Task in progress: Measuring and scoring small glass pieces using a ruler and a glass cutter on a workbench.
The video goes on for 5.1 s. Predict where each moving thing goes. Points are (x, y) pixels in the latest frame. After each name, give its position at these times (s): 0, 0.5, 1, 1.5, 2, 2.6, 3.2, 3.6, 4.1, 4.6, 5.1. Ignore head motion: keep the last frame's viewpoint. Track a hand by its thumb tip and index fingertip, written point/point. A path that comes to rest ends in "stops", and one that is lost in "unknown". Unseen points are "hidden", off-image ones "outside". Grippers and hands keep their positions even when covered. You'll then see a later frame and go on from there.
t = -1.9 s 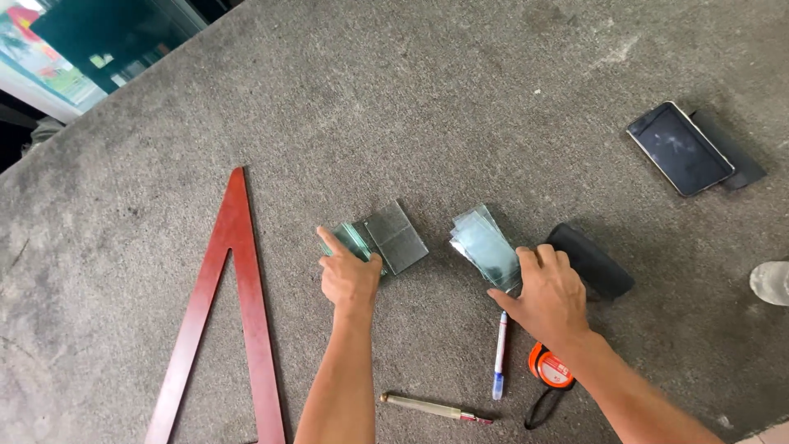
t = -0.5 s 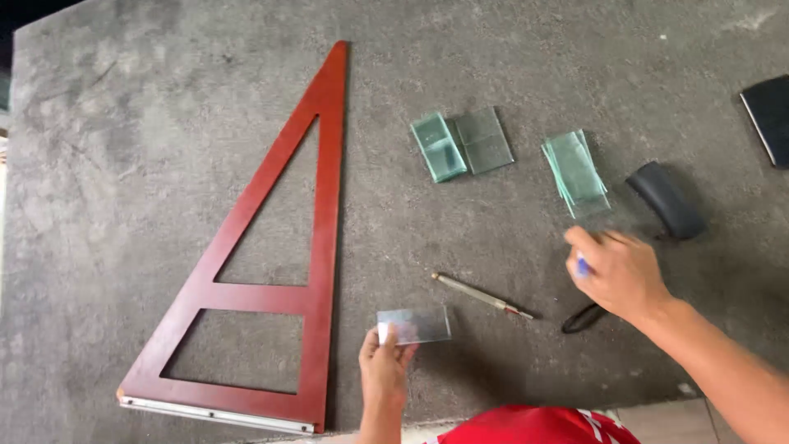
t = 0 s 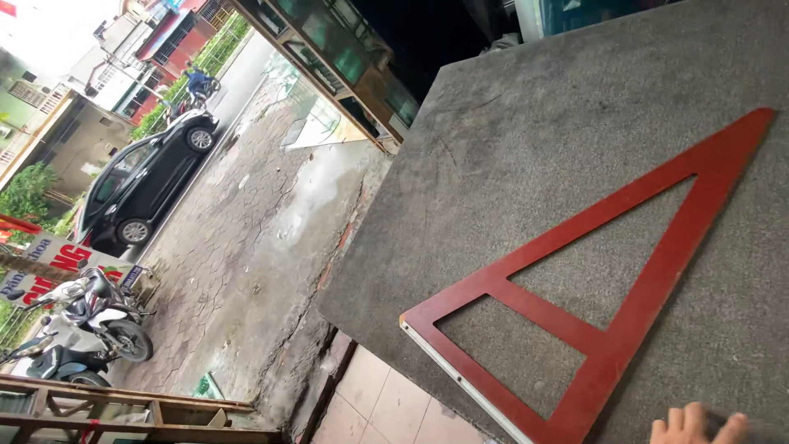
orange tape measure: hidden outside outside (670, 440) (662, 421) (671, 431) (676, 432) (673, 429) (675, 430) (675, 431) outside
right hand: (687, 426)/(675, 408) outside outside outside outside outside outside outside outside outside outside

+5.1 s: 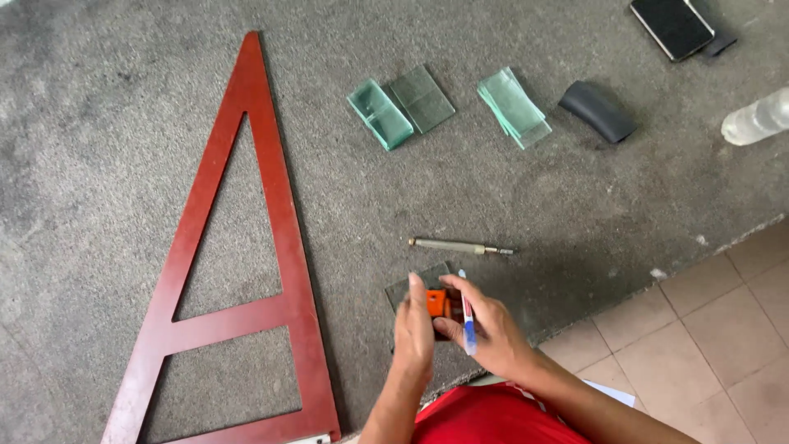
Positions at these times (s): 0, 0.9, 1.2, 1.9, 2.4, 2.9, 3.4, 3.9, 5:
red triangular set square: (228, 323) (228, 323) (228, 323) (290, 296) stops
small rectangular glass piece: (417, 286) (402, 277) (413, 283) stops
white marker with blue cap: (467, 313) (512, 168) stops
orange tape measure: (438, 303) (531, 209) (558, 181) stops
pen-shaped glass cutter: (461, 247) (461, 247) (450, 231) (443, 335) (446, 334) (443, 336) (444, 335) (445, 335) (462, 305)
left hand: (407, 281)/(435, 296) (391, 317)/(368, 277) (317, 428)/(286, 377) (379, 408)/(352, 375) (384, 408)/(352, 375) (383, 410)/(352, 376) (384, 410)/(354, 376) (386, 411)/(355, 377) (418, 353)/(385, 290)
right hand: (441, 327)/(445, 279) (517, 185)/(510, 163) (460, 244)/(458, 228) (434, 357)/(433, 359) (434, 356)/(440, 361) (436, 358)/(445, 364) (439, 359)/(446, 364) (439, 360)/(444, 364) (437, 305)/(435, 296)

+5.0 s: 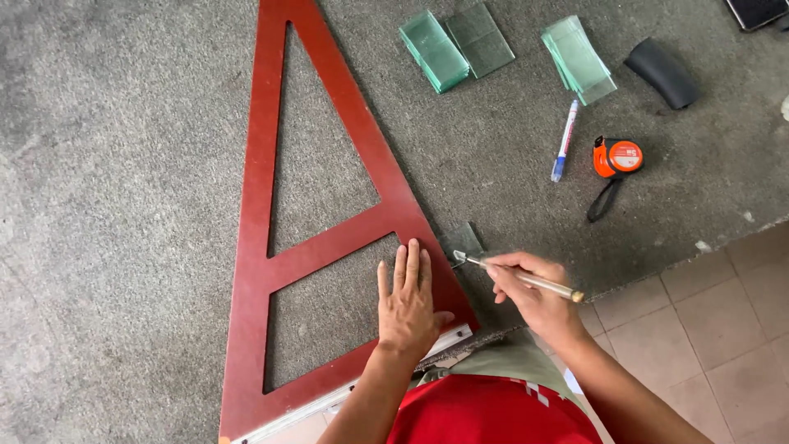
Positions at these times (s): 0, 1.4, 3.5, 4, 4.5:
red triangular set square: (329, 245) (331, 241) (253, 57) stops
small rectangular glass piece: (459, 244) (459, 244) hidden hidden (471, 314)
pen-shaped glass cutter: (520, 275) (492, 299) (513, 194) stops
right hand: (492, 272)/(489, 263) (474, 288)/(476, 291) unknown

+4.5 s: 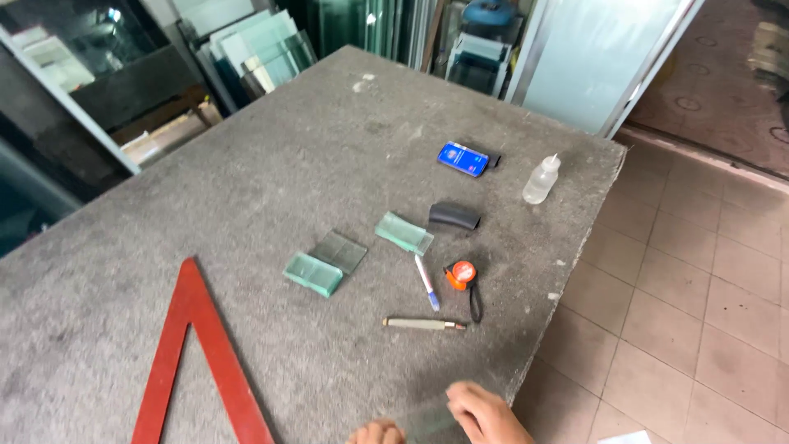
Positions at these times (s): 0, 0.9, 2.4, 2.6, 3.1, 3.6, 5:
red triangular set square: (197, 382) outside outside outside outside outside outside
small rectangular glass piece: (428, 422) (399, 398) (381, 396) stops
pen-shaped glass cutter: (424, 323) (424, 323) (424, 323) (424, 323) (426, 315) (417, 375) (392, 311)
left hand: (393, 417)/(393, 435) outside outside outside outside/(361, 430) outside/(360, 429) outside
right hand: (459, 410)/(452, 403) (428, 382)/(392, 360) outside (420, 387)/(421, 389) (406, 345)/(410, 343) (379, 395)/(377, 392) (397, 349)/(385, 331)

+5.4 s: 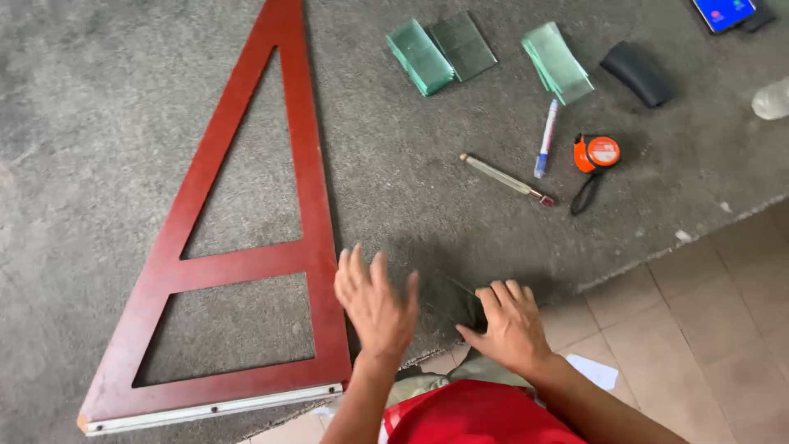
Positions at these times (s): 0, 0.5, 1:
small rectangular glass piece: (446, 300) (505, 310) (504, 313)
left hand: (416, 276)/(384, 253) (519, 250)/(507, 208) (531, 249)/(527, 209)
right hand: (465, 323)/(480, 295) (550, 327)/(520, 324) (545, 321)/(511, 321)

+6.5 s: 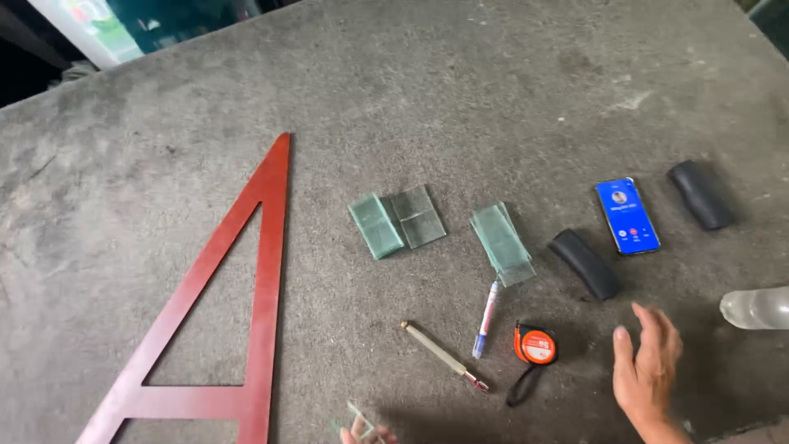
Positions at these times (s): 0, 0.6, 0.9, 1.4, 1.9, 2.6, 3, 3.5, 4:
small rectangular glass piece: (357, 423) (353, 200) (352, 193) (350, 207) stops
small rectangular glass piece: (502, 242) (502, 242) (502, 242) (502, 242) (496, 235) (446, 274) (358, 380) (368, 400) (368, 400)
white marker with blue cap: (487, 318) (487, 318) (487, 318) (520, 317) (547, 339) (548, 322) (545, 307) (531, 347) (459, 376)
orange tape measure: (535, 345) (535, 345) (522, 339) (499, 328) (514, 338) (519, 329) (515, 321) (495, 367) (396, 415)
left hand: (340, 430)/(369, 410) (364, 198)/(335, 210) (377, 202)/(319, 174) (399, 188)/(345, 158) (484, 224)/(448, 198) (400, 269)/(394, 254) (324, 385)/(318, 378) (376, 391)/(344, 375) (377, 433)/(392, 414)
right hand: (618, 335)/(634, 309) (562, 353)/(576, 325) (488, 322)/(474, 293) (485, 300)/(484, 291) (504, 356)/(513, 317) (506, 351)/(517, 309) (500, 348)/(512, 303) (479, 404)/(494, 356) (416, 441)/(413, 406)

